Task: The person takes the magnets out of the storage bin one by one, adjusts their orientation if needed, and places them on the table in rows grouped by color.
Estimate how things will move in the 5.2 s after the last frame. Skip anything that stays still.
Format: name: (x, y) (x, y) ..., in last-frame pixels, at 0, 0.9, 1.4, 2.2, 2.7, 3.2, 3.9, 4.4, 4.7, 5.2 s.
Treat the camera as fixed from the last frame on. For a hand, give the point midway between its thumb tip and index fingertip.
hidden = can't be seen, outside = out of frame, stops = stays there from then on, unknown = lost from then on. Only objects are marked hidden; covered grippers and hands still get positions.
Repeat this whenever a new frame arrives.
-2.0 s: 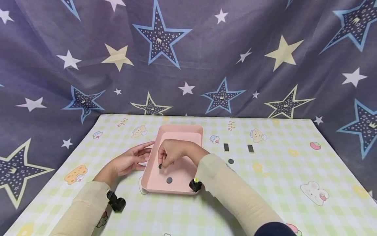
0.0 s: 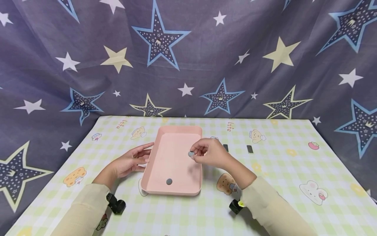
round dark gray magnet: (191, 154) (209, 155) (218, 154) (234, 155) (241, 157) (244, 160) stops
right hand: (188, 155) (204, 156) (214, 156) (230, 156) (236, 159) (240, 162) (240, 163) (240, 163) (242, 160) (240, 157)

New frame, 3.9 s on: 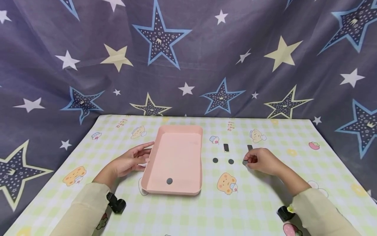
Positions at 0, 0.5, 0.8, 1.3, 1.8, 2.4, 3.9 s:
right hand: (240, 163) (241, 163) (242, 160) (240, 156) (232, 154) (219, 155) (188, 149)

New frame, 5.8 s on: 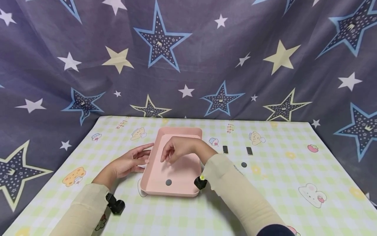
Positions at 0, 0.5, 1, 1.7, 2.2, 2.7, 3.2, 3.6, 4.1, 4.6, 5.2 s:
round dark gray magnet: (168, 182) (168, 182) (168, 182) (167, 182) (166, 177) (167, 177) (166, 177) (165, 175) (165, 164) (167, 155) (172, 156)
right hand: (161, 162) (159, 167) (162, 177) (164, 179) (163, 176) (164, 176) (163, 175) (161, 173) (160, 162) (163, 154) (168, 155)

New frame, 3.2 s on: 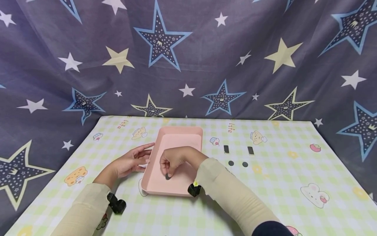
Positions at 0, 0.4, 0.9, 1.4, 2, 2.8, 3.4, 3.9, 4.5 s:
round dark gray magnet: (167, 176) (166, 174) (166, 163) (168, 154) (173, 155) (179, 154) (190, 152) (196, 154) (207, 155)
right hand: (164, 175) (161, 172) (161, 162) (164, 153) (169, 155) (175, 154) (186, 152) (193, 153) (203, 155)

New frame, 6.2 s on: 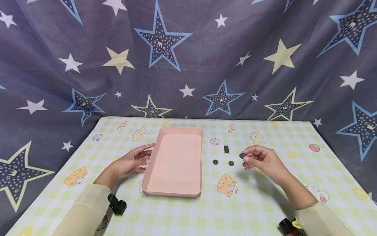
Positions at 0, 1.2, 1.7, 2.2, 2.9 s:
round dark gray magnet: (242, 155) (262, 161) (261, 164) stops
right hand: (238, 156) (257, 160) (255, 163) (254, 164) (257, 159)

